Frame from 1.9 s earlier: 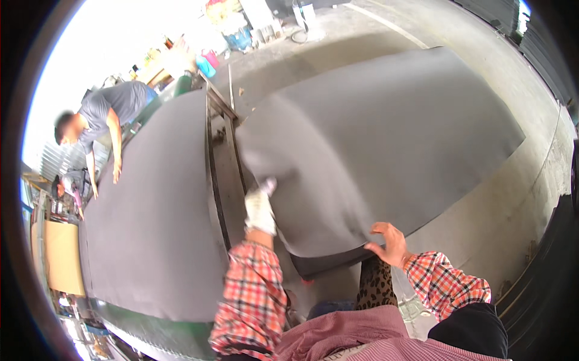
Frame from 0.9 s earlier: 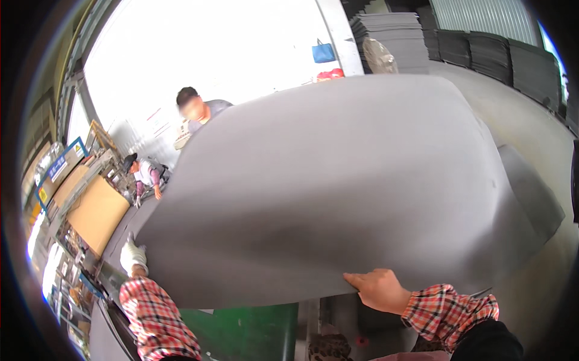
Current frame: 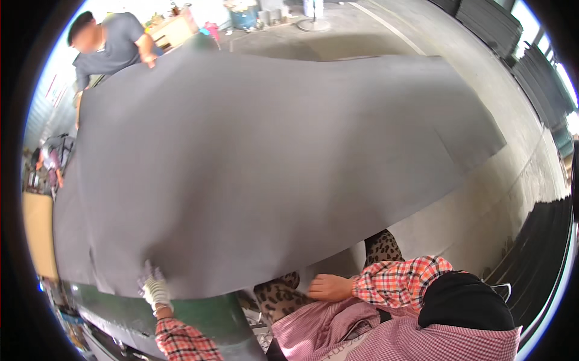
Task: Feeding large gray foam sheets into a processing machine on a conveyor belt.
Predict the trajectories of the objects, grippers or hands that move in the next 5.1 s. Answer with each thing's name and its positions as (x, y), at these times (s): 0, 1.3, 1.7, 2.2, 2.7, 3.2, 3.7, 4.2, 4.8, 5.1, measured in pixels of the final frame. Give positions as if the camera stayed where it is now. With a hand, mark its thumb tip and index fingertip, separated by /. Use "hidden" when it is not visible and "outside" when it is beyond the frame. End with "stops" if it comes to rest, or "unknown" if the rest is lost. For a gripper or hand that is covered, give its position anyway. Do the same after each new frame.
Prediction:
large gray foam sheet: (258, 162) (81, 206) (81, 206) (81, 206) (81, 206) (81, 206) (81, 206) (81, 206) hidden hidden
large gray foam sheet: (461, 122) (411, 153) (375, 141) (401, 124) (309, 47) (230, 130) (231, 166) (330, 152) (323, 146) (54, 227)
left hand: (162, 277)/(150, 265) (333, 290)/(329, 283) (309, 237)/(306, 236) (345, 112)/(332, 102) unknown
right hand: (322, 294)/(317, 291) (350, 238)/(349, 235) (374, 215)/(375, 209) (416, 202)/(416, 195) (271, 220)/(254, 204) (266, 205)/(256, 171) (268, 228)/(258, 199) (406, 249)/(406, 248) (390, 259)/(387, 252) (377, 235)/(369, 225)

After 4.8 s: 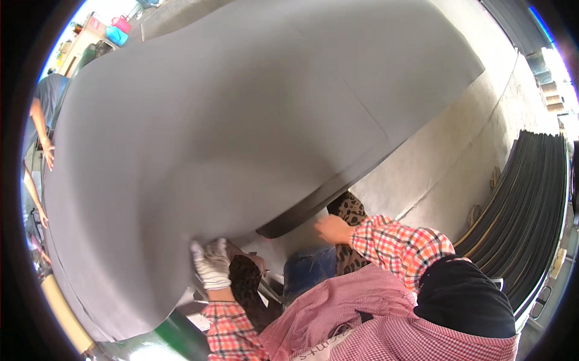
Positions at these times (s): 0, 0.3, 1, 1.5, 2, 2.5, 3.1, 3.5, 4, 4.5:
large gray foam sheet: (416, 68) (416, 68) (326, 69) (308, 70) (311, 61) (194, 62) (117, 154) (129, 156) (76, 283) (76, 283)
left hand: (194, 244)/(199, 235) (164, 261)/(171, 242) (285, 246)/(258, 241) (139, 171)/(171, 148) (121, 102)/(123, 79) (45, 173)/(42, 159) (140, 284)/(133, 302) (138, 269)/(126, 270) (212, 282)/(200, 270) (223, 279)/(217, 271)
right hand: (324, 238)/(320, 228) (302, 213)/(291, 203) (331, 160)/(332, 151) (353, 216)/(354, 206) (354, 151)/(347, 157) (373, 119)/(362, 114) (162, 262)/(161, 259) (198, 220)/(197, 223) (305, 202)/(301, 186) (300, 204)/(300, 200)

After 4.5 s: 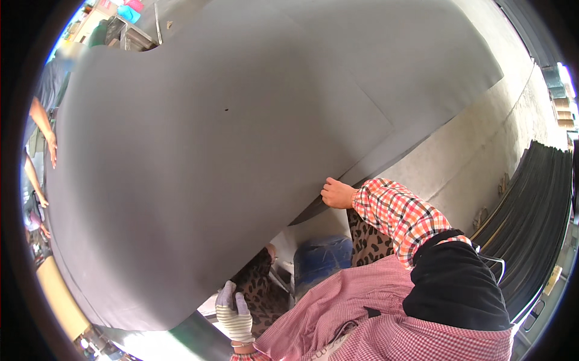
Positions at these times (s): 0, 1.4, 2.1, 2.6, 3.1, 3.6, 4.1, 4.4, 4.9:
large gray foam sheet: (416, 77) (369, 45) hidden (75, 297) (119, 204) hidden hidden hidden hidden
large gray foam sheet: hidden (308, 213) (308, 213) (308, 213) (308, 213) (308, 213) (308, 213) outside (396, 13)
left hand: (239, 297)/(231, 287) (200, 126)/(181, 99) unknown
right hand: (330, 201)/(330, 197) (380, 131)/(376, 150) (366, 123)/(357, 114) (198, 232)/(203, 230) (245, 257)/(245, 247) (325, 191)/(318, 178) (327, 191)/(314, 183) (340, 154)/(333, 140) (393, 127)/(393, 119)

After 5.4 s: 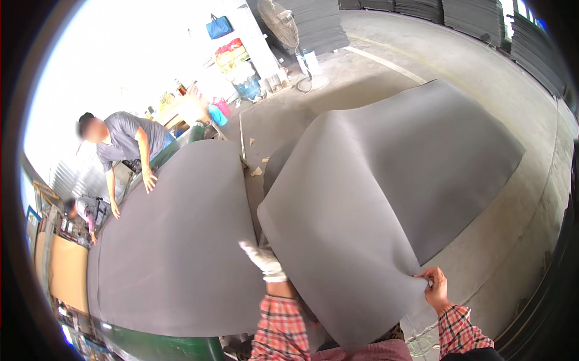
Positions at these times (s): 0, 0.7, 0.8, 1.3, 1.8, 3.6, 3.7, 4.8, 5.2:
large gray foam sheet: (380, 194) (214, 246) (209, 220) (171, 285) (179, 279) hidden hidden hidden hidden
large gray foam sheet: (276, 162) (276, 162) (276, 162) (276, 162) (276, 162) (424, 232) (389, 238) (284, 205) (153, 258)
left hand: (251, 244)/(259, 228) (130, 132)/(131, 110) (84, 153)/(82, 132) (108, 317)/(96, 301) (169, 329)/(161, 322) (311, 353)/(308, 347) (314, 344)/(306, 337) (95, 187)/(91, 172) unknown
right hand: (424, 287)/(423, 277) (281, 313)/(277, 310) (221, 328)/(216, 324) outside outside (361, 337)/(362, 333) (367, 340)/(364, 335) (419, 260)/(414, 262) (338, 301)/(336, 297)

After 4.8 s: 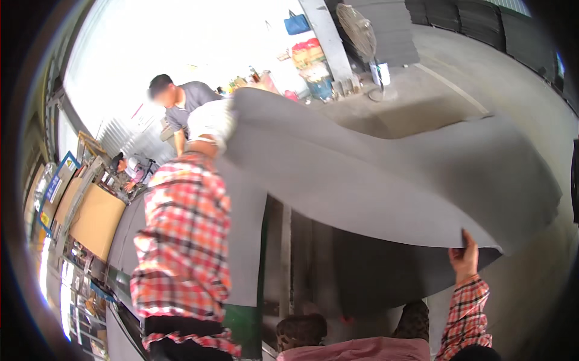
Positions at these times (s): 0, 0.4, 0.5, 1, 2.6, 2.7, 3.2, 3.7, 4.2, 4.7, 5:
large gray foam sheet: (371, 176) (214, 212) (227, 200) (207, 240) (138, 242) stops
large gray foam sheet: (389, 271) (389, 271) (389, 271) (389, 271) (389, 271) (453, 222) (446, 208) (457, 202) (394, 168) (284, 234) (268, 240)
left hand: (231, 117)/(227, 105) (130, 237)/(108, 225) (159, 255)/(138, 241) (239, 294)/(235, 292) (308, 346)/(302, 335) (310, 346)/(303, 334) (362, 307)/(357, 303) (399, 247)/(387, 234) (231, 116)/(243, 88) (155, 279)/(153, 276) (175, 294)/(159, 287)
right hand: (463, 234)/(460, 235) (406, 249)/(403, 248) (380, 247)/(377, 247) (334, 276)/(329, 279) (394, 315)/(391, 309) (394, 316)/(394, 313) (427, 292)/(425, 286) (456, 294)/(454, 288) (326, 233)/(331, 229) (374, 327)/(365, 329) (381, 308)/(375, 309)

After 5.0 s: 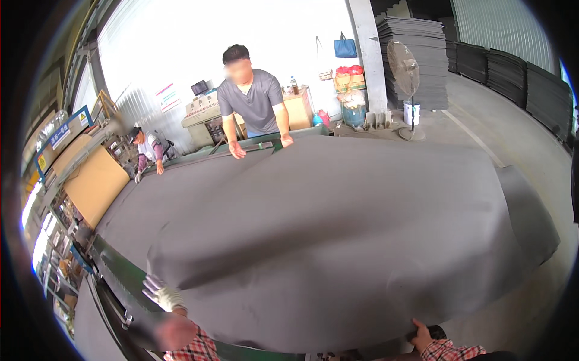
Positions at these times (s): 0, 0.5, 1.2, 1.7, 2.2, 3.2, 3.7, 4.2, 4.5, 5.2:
large gray foam sheet: (326, 235) (334, 231) (368, 241) (359, 229) (182, 199) stops
large gray foam sheet: (529, 212) (529, 212) (529, 212) (484, 209) (486, 195) (459, 196) (372, 183) (332, 194) (342, 210) (366, 208)
left hand: (175, 289)/(155, 275) (298, 324)/(281, 310) (267, 301)/(255, 289) (273, 274)/(262, 267) (385, 302)/(374, 293) (390, 149)/(393, 139) (215, 192)/(202, 169) (321, 287)/(303, 275) (305, 288)/(287, 280) (386, 310)/(376, 298)
right hand: (415, 319)/(407, 321) (397, 286)/(395, 281) (411, 320)/(410, 313) (416, 304)/(415, 301) (473, 259)/(473, 258) (472, 251)/(465, 252) (453, 238)/(447, 238) (369, 260)/(362, 263) (384, 308)/(391, 293) (423, 305)/(421, 302)

